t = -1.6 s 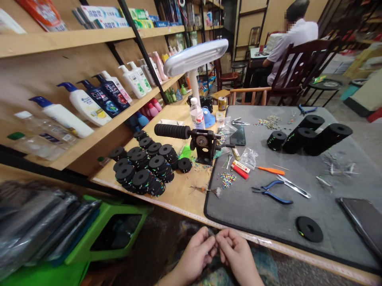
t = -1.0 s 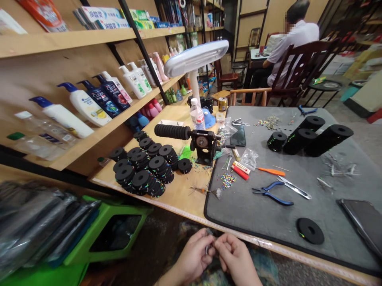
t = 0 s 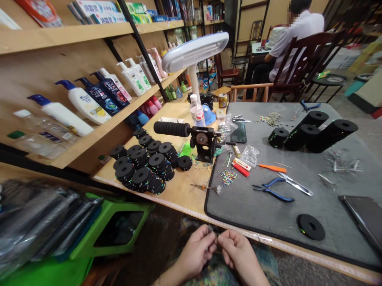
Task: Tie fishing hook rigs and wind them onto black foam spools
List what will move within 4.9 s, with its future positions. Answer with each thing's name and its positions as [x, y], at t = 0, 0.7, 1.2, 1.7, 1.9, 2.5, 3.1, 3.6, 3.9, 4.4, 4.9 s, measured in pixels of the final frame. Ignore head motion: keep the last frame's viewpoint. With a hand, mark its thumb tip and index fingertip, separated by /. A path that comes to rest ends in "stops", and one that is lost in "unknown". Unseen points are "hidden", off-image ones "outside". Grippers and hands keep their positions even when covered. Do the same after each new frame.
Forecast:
right hand: [216, 231]/[220, 245] [211, 241]/[218, 253] stops

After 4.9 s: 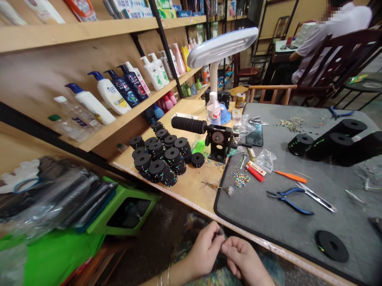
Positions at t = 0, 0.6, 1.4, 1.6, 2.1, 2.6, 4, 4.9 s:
left hand: [221, 236]/[222, 241] [221, 237]/[223, 243] [222, 239]/[224, 244] [223, 240]/[224, 245] [224, 239]/[224, 244] [223, 240]/[223, 243] [222, 229]/[219, 232] [226, 237]/[219, 239]
right hand: [220, 241]/[226, 255] [222, 238]/[227, 252] [226, 235]/[228, 241] [230, 231]/[231, 240] [233, 229]/[233, 238] [233, 231]/[233, 239] [232, 240]/[236, 250] [226, 242]/[230, 252]

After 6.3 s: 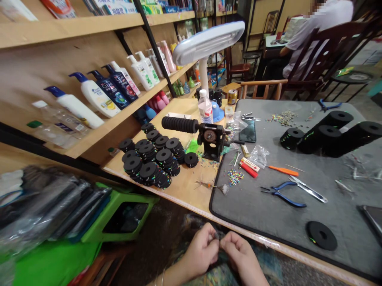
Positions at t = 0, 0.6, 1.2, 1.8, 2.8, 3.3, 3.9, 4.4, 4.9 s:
left hand: [224, 240]/[215, 240] [223, 237]/[215, 239] [222, 241]/[216, 242] [225, 240]/[217, 242] [226, 241]/[221, 244] [223, 237]/[219, 238] [220, 241]/[218, 242] [221, 236]/[221, 240] [223, 243]/[220, 246]
right hand: [221, 239]/[226, 248] [220, 245]/[226, 252] [220, 238]/[226, 249] [220, 237]/[223, 241] [225, 234]/[229, 239] [227, 230]/[229, 238] [226, 233]/[229, 242] [221, 236]/[222, 239] [227, 245]/[226, 252]

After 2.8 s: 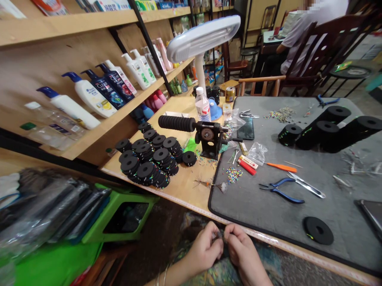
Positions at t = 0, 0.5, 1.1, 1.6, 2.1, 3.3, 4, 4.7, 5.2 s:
bunch of small dark fishing hooks with line: [218, 235] [216, 231] [216, 233] [211, 235] [209, 235] [205, 233] [194, 226] [190, 223] [189, 221]
single fishing hook rig: hidden hidden hidden hidden hidden [239, 238] [257, 235] [264, 232] [266, 231]
left hand: [225, 239]/[220, 241] [222, 235]/[218, 236] [219, 238]/[217, 240] [220, 234]/[220, 238] [222, 240]/[219, 243] [219, 240]/[213, 241] [204, 230]/[200, 234] [199, 226]/[195, 230] [198, 224]/[195, 227]
right hand: [224, 232]/[228, 236] [226, 228]/[228, 236] [225, 231]/[229, 239] [220, 234]/[221, 237] [226, 243]/[225, 249] [243, 239]/[243, 249] [262, 237]/[261, 245] [269, 233]/[267, 240] [271, 232]/[269, 239]

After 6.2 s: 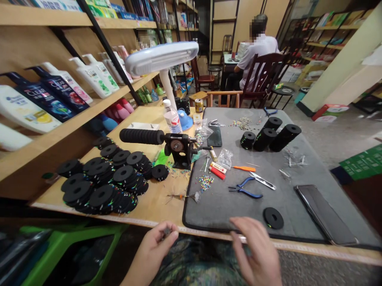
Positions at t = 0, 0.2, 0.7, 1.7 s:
bunch of small dark fishing hooks with line: [167, 234] [171, 237] [169, 222] [201, 232]
left hand: [180, 231]/[177, 236] [185, 236]/[184, 240] [181, 220]/[181, 220] [216, 232]/[213, 239]
right hand: [234, 235]/[229, 220] [196, 246]/[192, 225] [194, 234]/[199, 243] [211, 217]/[210, 221]

